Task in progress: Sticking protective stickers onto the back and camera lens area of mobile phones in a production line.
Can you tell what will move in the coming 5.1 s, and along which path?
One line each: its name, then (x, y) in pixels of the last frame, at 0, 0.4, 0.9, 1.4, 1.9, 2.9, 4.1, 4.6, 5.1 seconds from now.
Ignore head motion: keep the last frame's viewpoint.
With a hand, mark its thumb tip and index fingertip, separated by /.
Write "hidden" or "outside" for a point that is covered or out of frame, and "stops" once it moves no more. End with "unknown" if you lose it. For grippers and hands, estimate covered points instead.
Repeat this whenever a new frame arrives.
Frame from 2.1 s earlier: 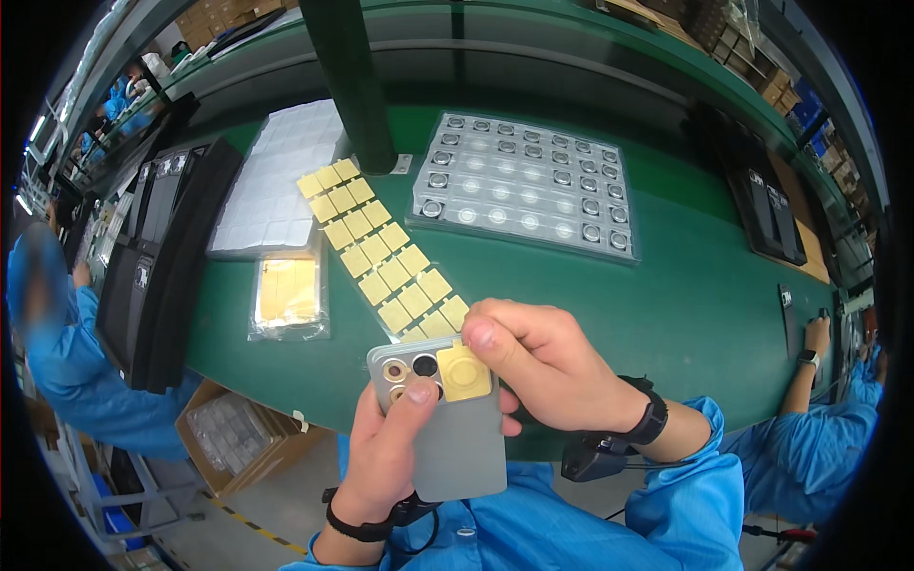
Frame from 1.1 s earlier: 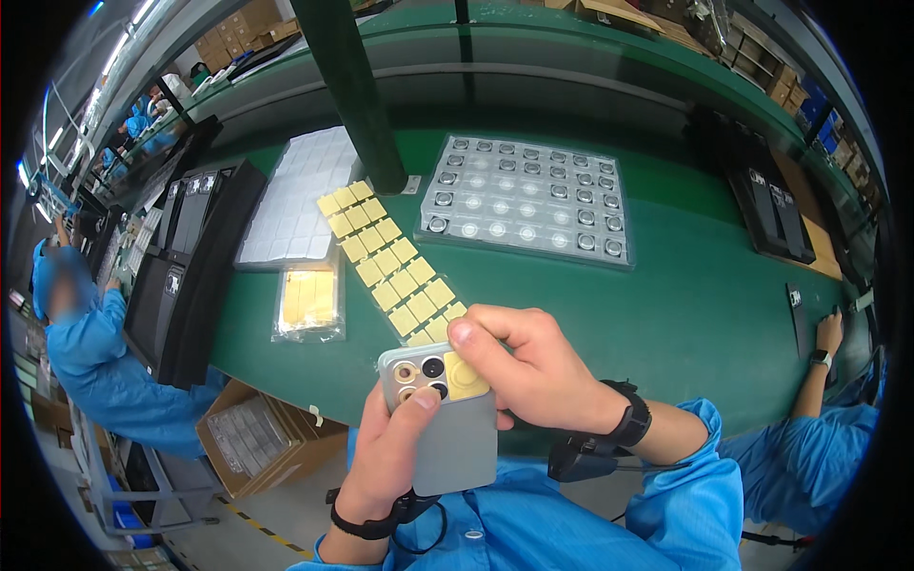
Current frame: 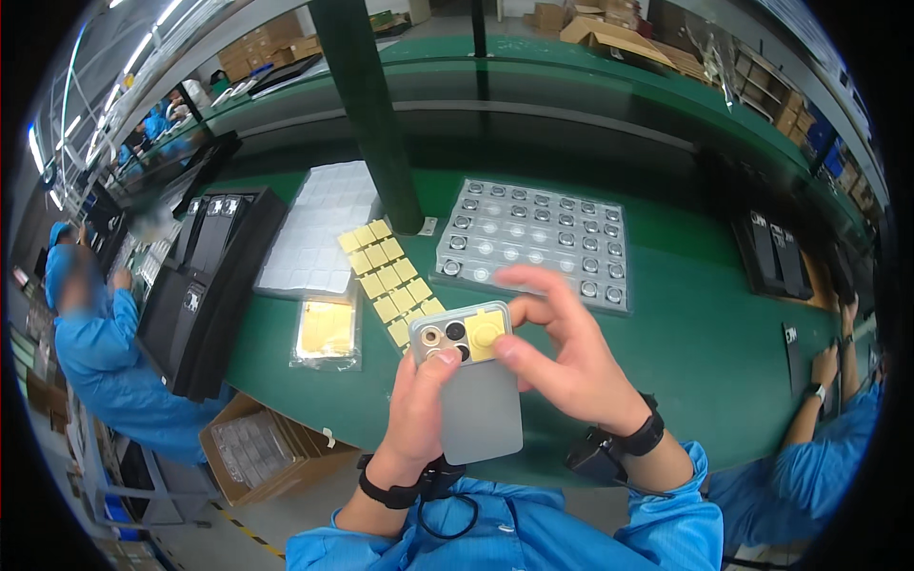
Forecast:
grey phone back cover with yellow sticker: (473, 383) (425, 393) (345, 383) (223, 356) (185, 320) hidden (193, 317) hidden hidden
left hand: (450, 347)/(476, 322) (406, 354)/(450, 330) (339, 346)/(383, 323) (144, 328)/(209, 300) (198, 297)/(187, 297) (185, 303)/(178, 286) (192, 307)/(195, 283) (184, 323)/(178, 304) unknown
right hand: (501, 340)/(502, 300) (437, 325)/(432, 324) (370, 321)/(370, 331) (513, 258)/(492, 272) (575, 323)/(573, 308) (549, 336)/(544, 327) (566, 329)/(559, 329) (559, 334)/(553, 329) (764, 353)/(779, 342)

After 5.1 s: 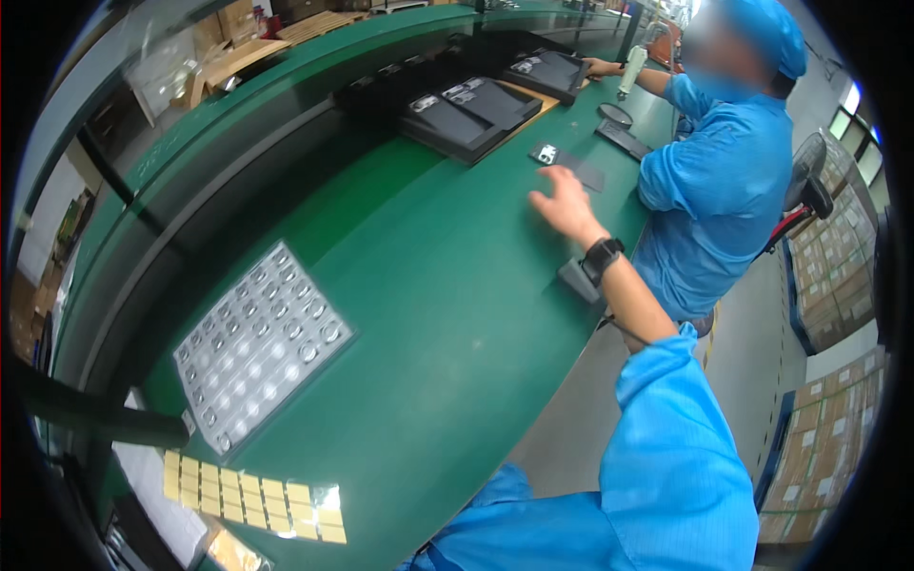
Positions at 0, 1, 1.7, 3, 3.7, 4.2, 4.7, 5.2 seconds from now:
grey phone back cover: (568, 167) (430, 372) (281, 536) (263, 512) (263, 516) (263, 516) (262, 525) (258, 569)
small round camera lens insert: hidden hidden hidden (238, 464) (235, 480) (233, 488) (235, 482) (228, 522)
right hand: (530, 198)/(537, 174) (455, 398)/(452, 358) (262, 367)/(265, 355) (237, 451)/(212, 446) (243, 477)/(232, 468) (238, 479)/(233, 474) (239, 491)/(228, 470) (243, 445)/(202, 443)

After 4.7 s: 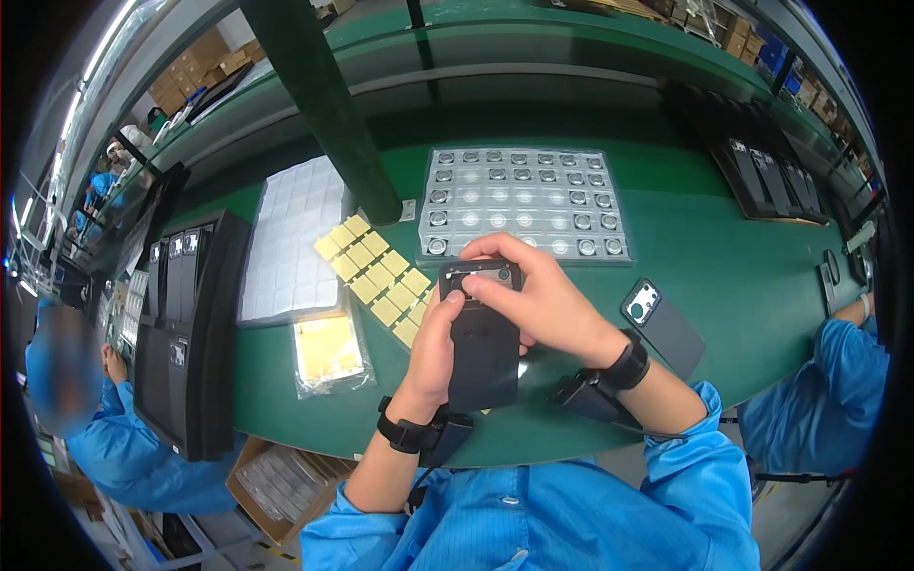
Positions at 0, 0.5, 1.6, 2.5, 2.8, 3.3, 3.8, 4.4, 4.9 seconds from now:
grey phone back cover: (481, 335) (473, 359) (438, 454) (367, 414) (318, 374) (372, 415) (405, 380) (426, 377) (426, 376)
small round camera lens insert: (460, 283) (439, 308) (382, 415) (329, 382) (340, 374) (359, 361) hidden hidden hidden
left hand: (465, 301)/(491, 278) (429, 308)/(471, 273) (379, 429)/(388, 364) (296, 393)/(347, 342) (314, 375)/(293, 308) (366, 391)/(354, 339) (374, 342)/(401, 321) (405, 337)/(421, 311) (405, 338)/(417, 312)
right hand: (473, 292)/(468, 268) (732, 242)/(687, 214) (399, 413)/(367, 390) (344, 369)/(313, 328) (340, 365)/(326, 348) (362, 348)/(364, 368) (513, 337)/(495, 321) (497, 333)/(478, 323) (497, 336)/(473, 325)

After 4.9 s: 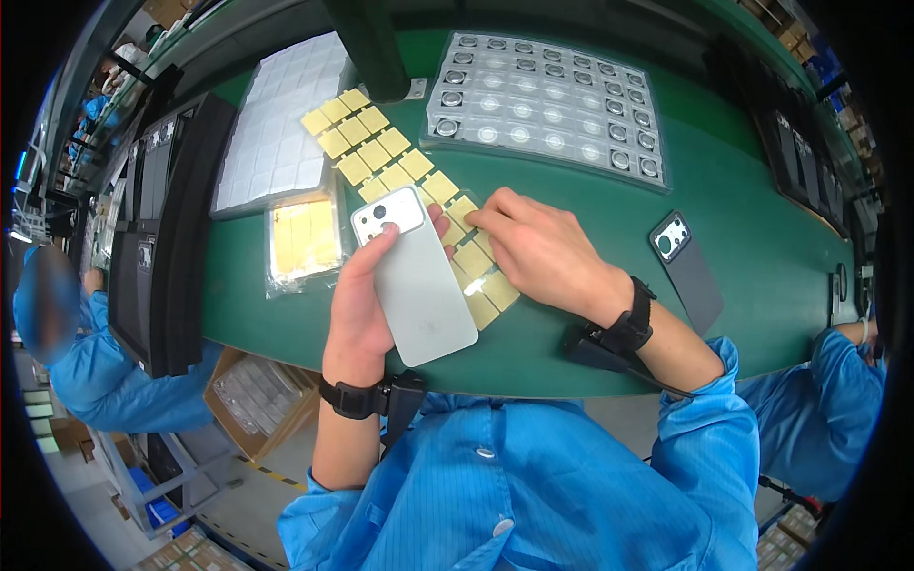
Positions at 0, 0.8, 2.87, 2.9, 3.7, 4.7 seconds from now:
grey phone back cover: (416, 277) (396, 286) (398, 308) (399, 308) (404, 314) (396, 310)
yellow protective sticker: (486, 243) hidden (378, 236) (379, 236) (372, 247) (378, 238)
left hand: (396, 227)/(414, 200) (373, 233)/(396, 211) (313, 240)/(399, 196) (311, 241)/(397, 195) (387, 261)/(391, 209) (387, 253)/(387, 211)
right hand: (505, 240)/(478, 222) (492, 241)/(490, 240) (409, 207)/(401, 178) (409, 208)/(402, 177) (405, 220)/(389, 187) (406, 223)/(394, 204)

